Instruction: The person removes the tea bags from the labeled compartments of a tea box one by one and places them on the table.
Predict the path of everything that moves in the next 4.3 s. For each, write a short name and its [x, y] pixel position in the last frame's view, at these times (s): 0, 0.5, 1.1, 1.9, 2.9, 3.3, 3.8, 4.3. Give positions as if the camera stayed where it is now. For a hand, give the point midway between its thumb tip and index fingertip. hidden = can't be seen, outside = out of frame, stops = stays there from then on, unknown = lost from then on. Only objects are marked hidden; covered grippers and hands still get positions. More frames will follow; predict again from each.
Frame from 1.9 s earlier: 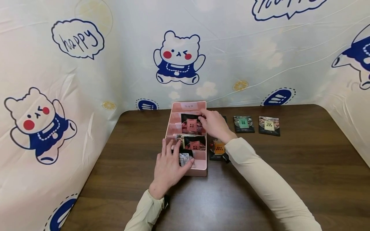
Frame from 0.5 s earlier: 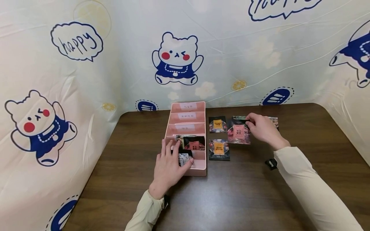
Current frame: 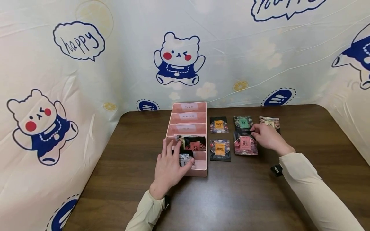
pink-label tea bag: [246, 142] [248, 147] [249, 150] stops
right hand: [247, 133] [249, 138] [250, 142] [249, 141] [245, 138] [227, 136] [203, 136] [198, 138]

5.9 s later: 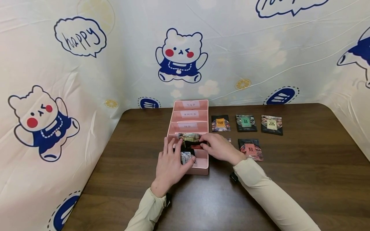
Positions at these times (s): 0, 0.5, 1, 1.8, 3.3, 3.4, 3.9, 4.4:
pink-label tea bag: [195, 146] [195, 144] [196, 141] [198, 134] [231, 138] [235, 139] [256, 145] [271, 147]
right hand: [194, 145] [194, 143] [196, 137] [200, 128] [232, 128] [235, 129] [256, 134] [271, 136]

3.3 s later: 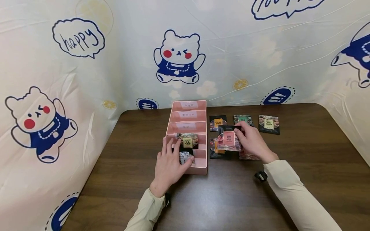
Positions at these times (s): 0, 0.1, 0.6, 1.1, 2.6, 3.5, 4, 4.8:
pink-label tea bag: [229, 138] [232, 139] [253, 144] [268, 146] [279, 149] stops
right hand: [230, 128] [233, 129] [253, 134] [268, 136] [277, 141] [275, 141] [273, 138] [219, 133]

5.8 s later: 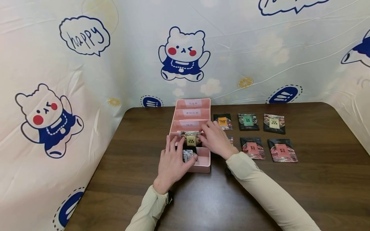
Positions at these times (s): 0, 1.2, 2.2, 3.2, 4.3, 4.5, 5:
pale yellow-label tea bag: [191, 140] [189, 142] [198, 133] [223, 130] [227, 163] [227, 167] [225, 173]
right hand: [195, 135] [192, 141] [200, 129] [228, 125] [230, 156] [231, 159] [229, 164]

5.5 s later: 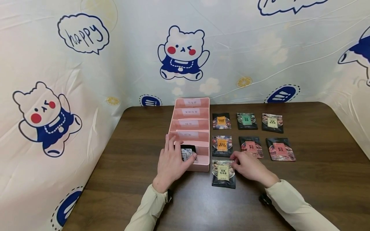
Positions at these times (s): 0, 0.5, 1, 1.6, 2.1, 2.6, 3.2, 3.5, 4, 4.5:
white and black tea bag: [187, 153] [187, 153] [187, 153] [187, 153] [187, 153] [184, 154] [185, 154] [188, 153] [194, 151] [197, 146]
right hand: [226, 163] [225, 164] [226, 163] [211, 147] [189, 149] [186, 150] [187, 150] [190, 149] [195, 145] [199, 140]

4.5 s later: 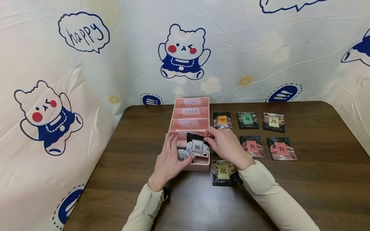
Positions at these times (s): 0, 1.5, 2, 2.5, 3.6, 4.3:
white and black tea bag: [198, 146] [224, 136] [237, 142] [249, 151] [258, 172] [259, 177]
right hand: [199, 139] [229, 128] [242, 134] [252, 142] [259, 162] [259, 167]

